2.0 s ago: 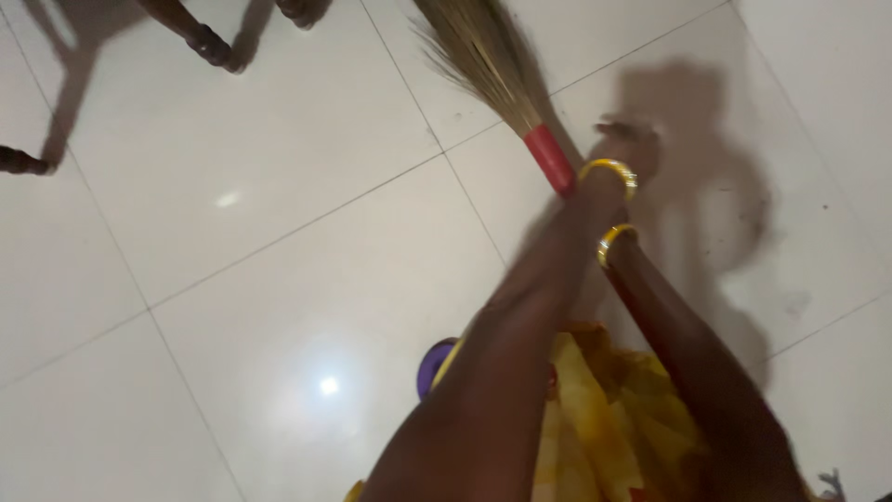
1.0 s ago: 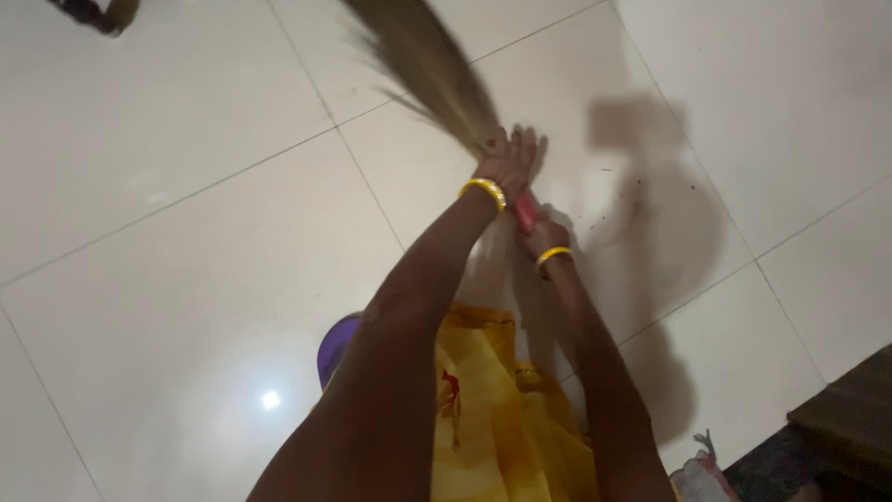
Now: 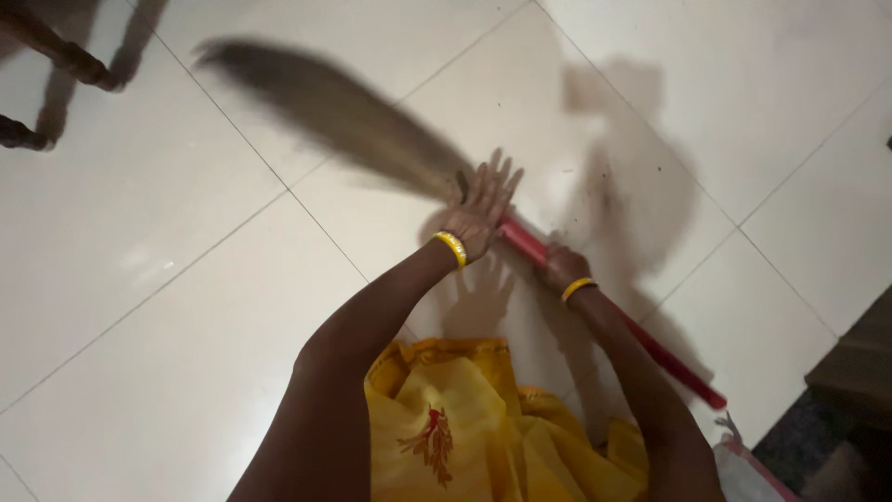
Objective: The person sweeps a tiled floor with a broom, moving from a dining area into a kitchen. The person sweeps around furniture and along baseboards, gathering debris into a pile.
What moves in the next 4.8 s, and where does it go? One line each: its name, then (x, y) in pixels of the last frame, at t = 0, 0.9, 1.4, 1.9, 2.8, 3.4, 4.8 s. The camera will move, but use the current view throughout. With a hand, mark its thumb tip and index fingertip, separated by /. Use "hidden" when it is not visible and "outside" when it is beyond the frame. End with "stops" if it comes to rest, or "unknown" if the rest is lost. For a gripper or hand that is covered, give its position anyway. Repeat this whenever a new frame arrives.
grass broom with red handle: (499, 223) (504, 175) (554, 167) (585, 183) (494, 220) (511, 106) (544, 185)
left hand: (503, 217)/(523, 167) (486, 218)/(489, 166) (465, 228)/(473, 177) (474, 238)/(485, 191) (479, 217)/(475, 165) (416, 263)/(404, 201) (447, 244)/(447, 211)
right hand: (537, 265)/(549, 259) (532, 233)/(549, 225) (558, 243)/(578, 237) (586, 238)/(609, 238) (543, 271)/(554, 263) (519, 181)/(533, 178) (559, 260)/(570, 248)

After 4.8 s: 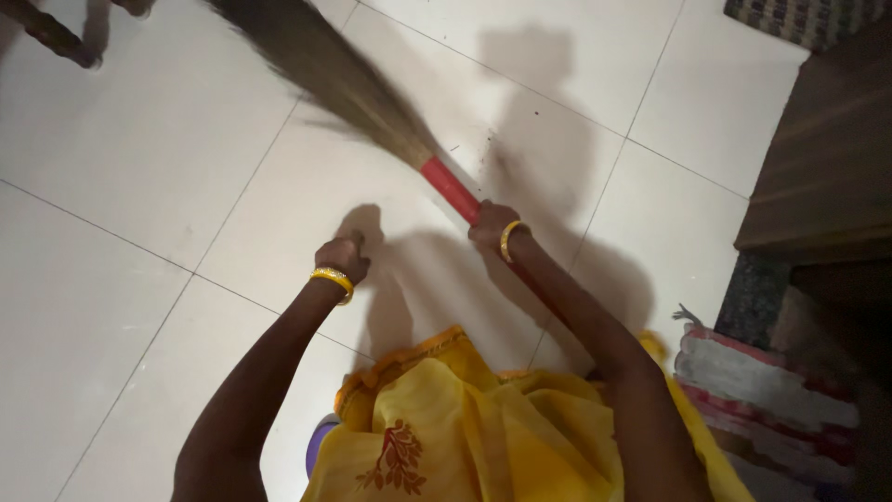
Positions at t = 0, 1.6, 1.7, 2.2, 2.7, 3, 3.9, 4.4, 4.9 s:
grass broom with red handle: (433, 170) (485, 158) (481, 169) (437, 129) (339, 125) (369, 196) (310, 137) (350, 185) (416, 254)
left hand: (370, 261)/(358, 230) (377, 226)/(356, 180) (374, 227)/(351, 182) (373, 172)/(365, 164) (374, 61)/(363, 64) (394, 205)/(375, 158) (345, 136)/(318, 129) (377, 182)/(353, 175) (446, 266)/(427, 249)
right hand: (475, 233)/(483, 217) (532, 219)/(542, 207) (530, 226)/(537, 215) (473, 215)/(480, 200) (329, 294)/(330, 274) (404, 363)/(404, 346) (373, 324)/(379, 318) (369, 345)/(370, 328) (371, 343)/(370, 333)

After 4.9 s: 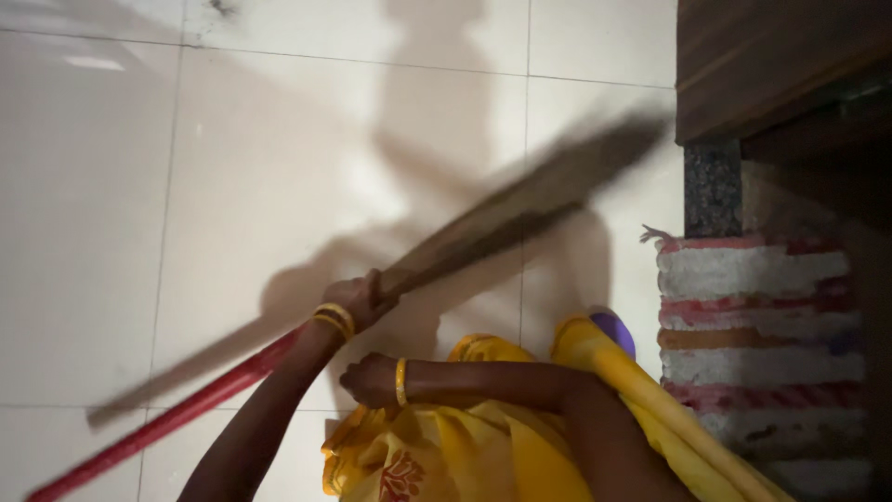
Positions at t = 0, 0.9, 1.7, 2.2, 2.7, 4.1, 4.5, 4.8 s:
grass broom with red handle: (362, 296) (304, 265) (363, 279) (364, 215) (454, 165) (425, 83) (390, 41) outside
left hand: (397, 297)/(373, 283) (329, 251)/(312, 250) (379, 284)/(358, 265) (329, 301)/(331, 294) (370, 328)/(366, 327) (387, 339)/(374, 327) (376, 277)/(368, 267) (380, 268)/(364, 245)
right hand: (359, 397)/(355, 386) (329, 391)/(342, 379) (316, 431)/(319, 420) (327, 351)/(332, 343) (382, 250)/(388, 251) (371, 244)/(377, 238) (349, 201)/(356, 195) (334, 187)/(335, 163)

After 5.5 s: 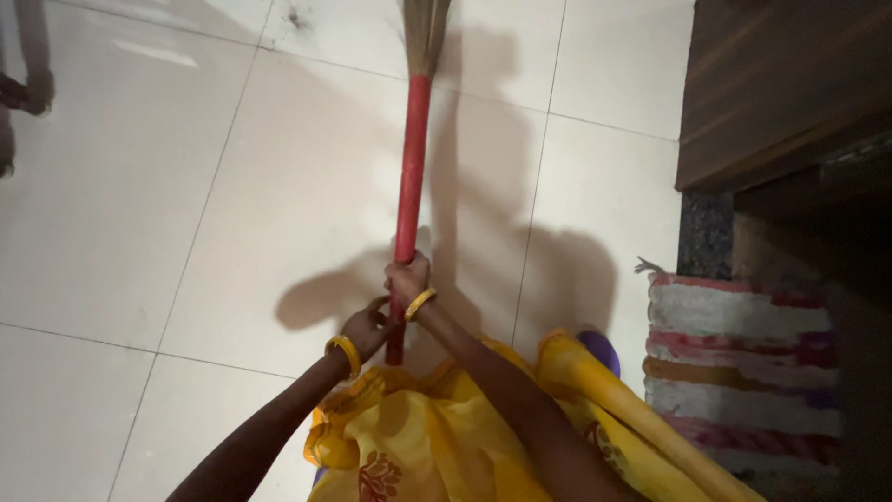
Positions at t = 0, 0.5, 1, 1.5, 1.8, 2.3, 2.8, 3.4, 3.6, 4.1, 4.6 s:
grass broom with red handle: (420, 86) (474, 61) (397, 81) (373, 27) (387, 7) (388, 20) outside outside outside hidden hidden
left hand: (395, 320)/(385, 299) (389, 349)/(378, 286) (393, 346)/(379, 287) (384, 347)/(361, 290) (383, 342)/(361, 285) (413, 302)/(409, 295) (457, 357)/(455, 349) outside/(674, 121) unknown
right hand: (389, 266)/(395, 255) (434, 222)/(443, 211) (406, 195)/(411, 181) (392, 178)/(396, 160) (408, 181)/(411, 169) (395, 206)/(404, 210) (394, 267)/(412, 282) (770, 5)/(780, 49) outside unknown

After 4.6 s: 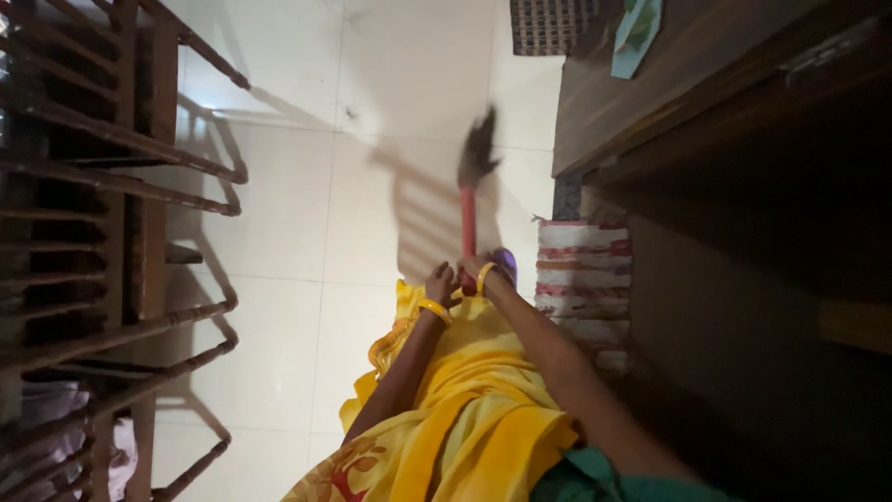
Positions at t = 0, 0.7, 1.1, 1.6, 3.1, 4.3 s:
grass broom with red handle: (468, 192) (477, 38) (411, 23) (432, 54) outside (325, 35)
left hand: (453, 264)/(450, 257) (456, 124)/(454, 121) (443, 108)/(437, 110) (443, 118)/(442, 123) outside (431, 34)/(425, 43)
right hand: (457, 265)/(459, 270) (468, 107)/(470, 111) (432, 89)/(436, 94) (443, 113)/(448, 119) outside (427, 38)/(431, 40)

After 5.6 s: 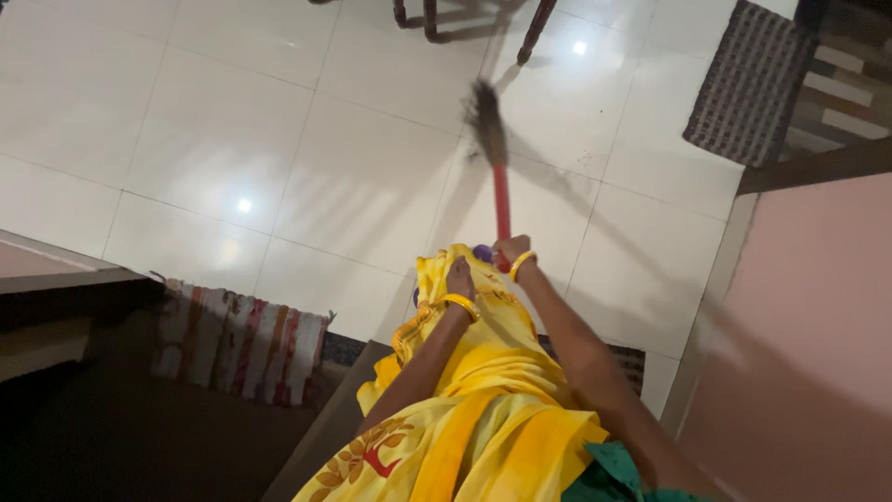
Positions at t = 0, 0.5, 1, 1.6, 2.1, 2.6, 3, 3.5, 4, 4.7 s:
grass broom with red handle: (499, 169) (494, 159) (567, 152) (499, 228) (588, 207) (564, 258) (654, 181) (651, 159) (682, 171) (678, 275)
left hand: (463, 251)/(464, 247) (499, 246)/(500, 241) (543, 252)/(543, 246) (553, 286)/(547, 281) (563, 322)/(556, 317) (596, 323)/(583, 313) (649, 288)/(635, 282) (694, 261)/(688, 256) (692, 290)/(680, 283) (717, 342)/(695, 334)
right hand: (491, 242)/(495, 246) (509, 255)/(510, 258) (570, 230)/(575, 230) (551, 291)/(550, 287) (587, 282)/(591, 282) (606, 335)/(607, 335) (678, 250)/(681, 251) (701, 253)/(700, 251) (691, 249)/(693, 250) (735, 342)/(730, 339)

